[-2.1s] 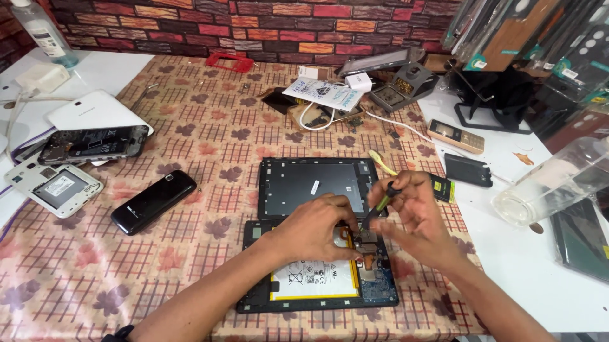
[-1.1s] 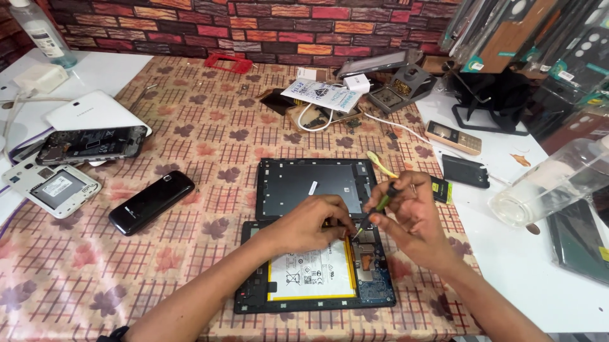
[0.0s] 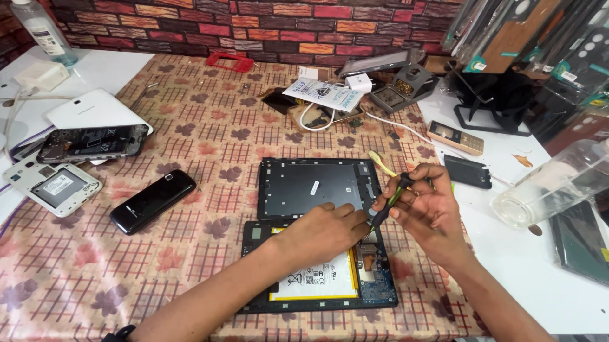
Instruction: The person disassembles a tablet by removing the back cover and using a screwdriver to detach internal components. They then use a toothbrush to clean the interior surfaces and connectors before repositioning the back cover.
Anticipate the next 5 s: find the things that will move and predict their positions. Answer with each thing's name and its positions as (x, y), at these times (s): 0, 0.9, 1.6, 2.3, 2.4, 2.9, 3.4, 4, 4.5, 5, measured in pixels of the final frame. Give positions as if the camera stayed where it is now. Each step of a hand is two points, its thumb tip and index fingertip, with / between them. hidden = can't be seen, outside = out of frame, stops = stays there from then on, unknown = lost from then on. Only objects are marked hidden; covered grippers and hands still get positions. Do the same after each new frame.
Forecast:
black and green screwdriver: (388, 203) (383, 208) (376, 229) (388, 195) (387, 194) (384, 193) (379, 195) (382, 191) stops
left hand: (346, 238)/(358, 230) (309, 195)/(305, 185) (316, 201)/(319, 196) (359, 270)/(339, 218) (358, 274)/(339, 218) (355, 277)/(340, 221) stops
right hand: (393, 211)/(410, 177) (378, 219)/(373, 208) (364, 274)/(347, 223) (390, 195)/(411, 172) (387, 194)/(407, 171) (383, 195)/(405, 171) (376, 202)/(387, 169) (388, 195)/(400, 169) (390, 194)/(407, 166) (392, 196)/(409, 169)

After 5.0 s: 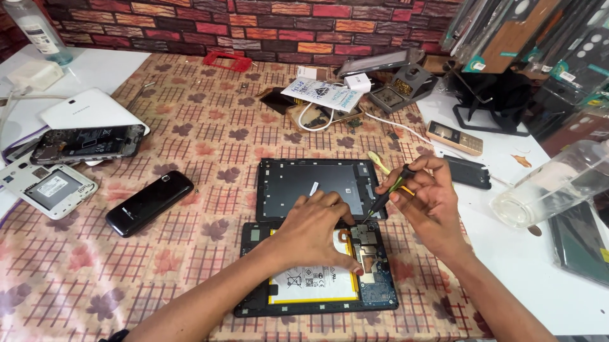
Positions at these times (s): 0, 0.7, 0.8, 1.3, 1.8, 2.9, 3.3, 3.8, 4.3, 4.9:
black and green screwdriver: (387, 196) (390, 193) (390, 193) (388, 195) (391, 195) (365, 222) (389, 215) (415, 220) (408, 196) (391, 218)
small metal shield plate: (365, 236) (365, 236) (365, 236) (365, 236) (365, 236) (366, 238) (381, 250) (415, 264) (432, 253) (432, 253)
left hand: (355, 277)/(343, 225) (349, 231)/(352, 216) (347, 230)/(353, 217) (350, 237)/(351, 225) (352, 231)/(353, 220) (329, 204)/(330, 194) (345, 234)/(345, 224) (358, 259)/(360, 239) (363, 291)/(375, 263) (368, 284)/(374, 257)
right hand: (394, 197)/(411, 170) (397, 196)/(415, 170) (395, 197)/(412, 171) (394, 198)/(412, 172) (397, 197)/(418, 171) (356, 257)/(343, 206) (384, 240)/(363, 199) (404, 247)/(381, 214) (409, 213)/(391, 179) (390, 219)/(398, 191)

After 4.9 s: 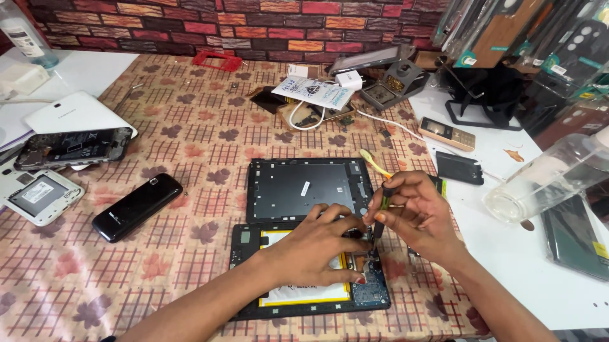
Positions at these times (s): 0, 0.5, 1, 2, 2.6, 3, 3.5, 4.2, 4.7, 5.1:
black and green screwdriver: (382, 215) (384, 217) (389, 223) (393, 218) (391, 214) (390, 222) (403, 219) (392, 229) (390, 239) (397, 239)
left hand: (359, 283)/(365, 255) (359, 284)/(364, 256) (361, 284)/(366, 255) (359, 266)/(366, 250) (357, 261)/(362, 250) (364, 257)/(368, 247) (367, 259)/(363, 250) (317, 198)/(323, 184) (367, 271)/(368, 264) (368, 269)/(372, 262)
right hand: (381, 216)/(387, 187) (380, 222)/(392, 192) (392, 234)/(403, 199) (402, 220)/(412, 193) (393, 232)/(407, 185) (395, 234)/(405, 200) (407, 225)/(423, 191) (397, 236)/(408, 205) (401, 257)/(410, 224) (404, 243)/(414, 219)

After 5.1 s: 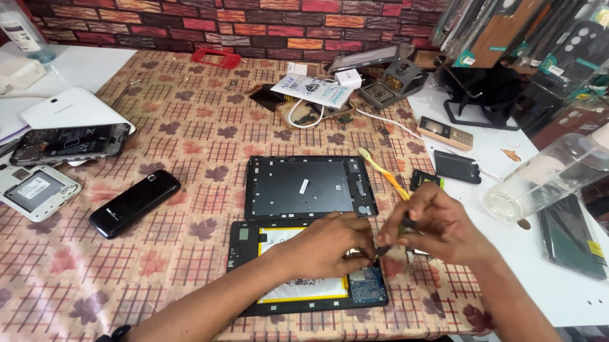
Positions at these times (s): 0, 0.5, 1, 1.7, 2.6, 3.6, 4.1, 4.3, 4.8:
black and green screwdriver: (394, 237) (390, 236) (385, 235) (403, 218) (378, 252) (377, 253) (379, 257) (379, 253) (393, 247)
left hand: (365, 267)/(369, 260) (365, 270)/(360, 261) (356, 264)/(362, 259) (356, 255)/(361, 236) (339, 279)/(352, 273) (343, 279)/(352, 275) (346, 277)/(353, 275) (346, 277)/(352, 275) (346, 286)/(347, 278)
right hand: (401, 242)/(411, 218) (400, 239)/(406, 213) (395, 256)/(405, 216) (407, 226)/(430, 195) (384, 266)/(397, 230) (385, 272)/(395, 237) (381, 266)/(399, 237) (389, 265)/(405, 231) (399, 257)/(414, 237)

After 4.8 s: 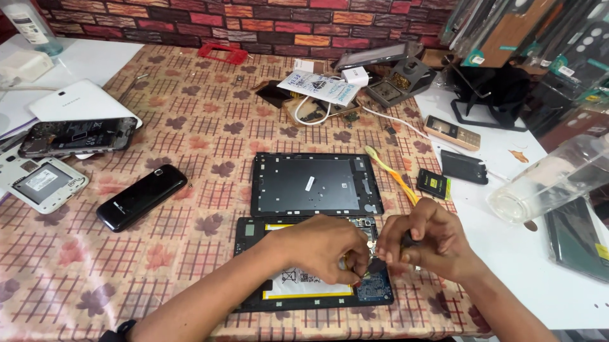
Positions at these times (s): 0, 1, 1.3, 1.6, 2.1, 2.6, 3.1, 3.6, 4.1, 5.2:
black and green screwdriver: (400, 246) (406, 259) (410, 272) (414, 280) (412, 271) (411, 277) (416, 270) (414, 263) (426, 266) (441, 179)
left hand: (352, 284)/(352, 276) (321, 200)/(320, 192) (353, 235)/(364, 222) (368, 304)/(383, 278) (362, 297)/(382, 286) (366, 298)/(381, 280) (366, 296)/(385, 285) (367, 296)/(383, 285) (377, 302)/(383, 289) (365, 241)/(369, 239)
right hand: (406, 257)/(422, 237) (417, 265)/(430, 242) (425, 284)/(430, 266) (430, 282)/(445, 282) (422, 282)/(433, 258) (417, 285)/(424, 274) (419, 275)/(433, 252) (421, 272)/(433, 257) (438, 271)/(450, 263) (445, 182)/(471, 156)

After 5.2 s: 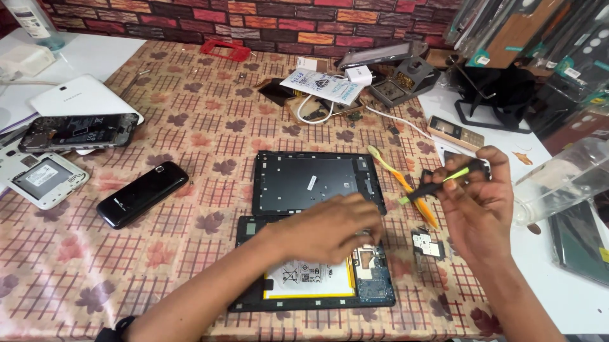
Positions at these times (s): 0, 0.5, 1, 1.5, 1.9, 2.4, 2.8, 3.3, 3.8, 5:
black and green screwdriver: (445, 180) (398, 218) (393, 241) (391, 240) (382, 236) (387, 243) (390, 242) stops
left hand: (367, 241)/(371, 239) (333, 192)/(335, 185) (345, 259)/(335, 203) (346, 258)/(337, 225) (344, 257)/(337, 230) (345, 258)/(336, 230) (343, 259)/(336, 231) (345, 251)/(346, 246) (352, 249)/(350, 240) (353, 266)/(349, 256)
right hand: (449, 183)/(477, 156) (381, 229)/(374, 204) (376, 293)/(355, 220) (376, 289)/(362, 226) (361, 257)/(363, 207) (360, 293)/(360, 212) (365, 288)/(364, 213) (370, 259)/(364, 215) (371, 258)/(366, 219) (376, 255)/(367, 217)

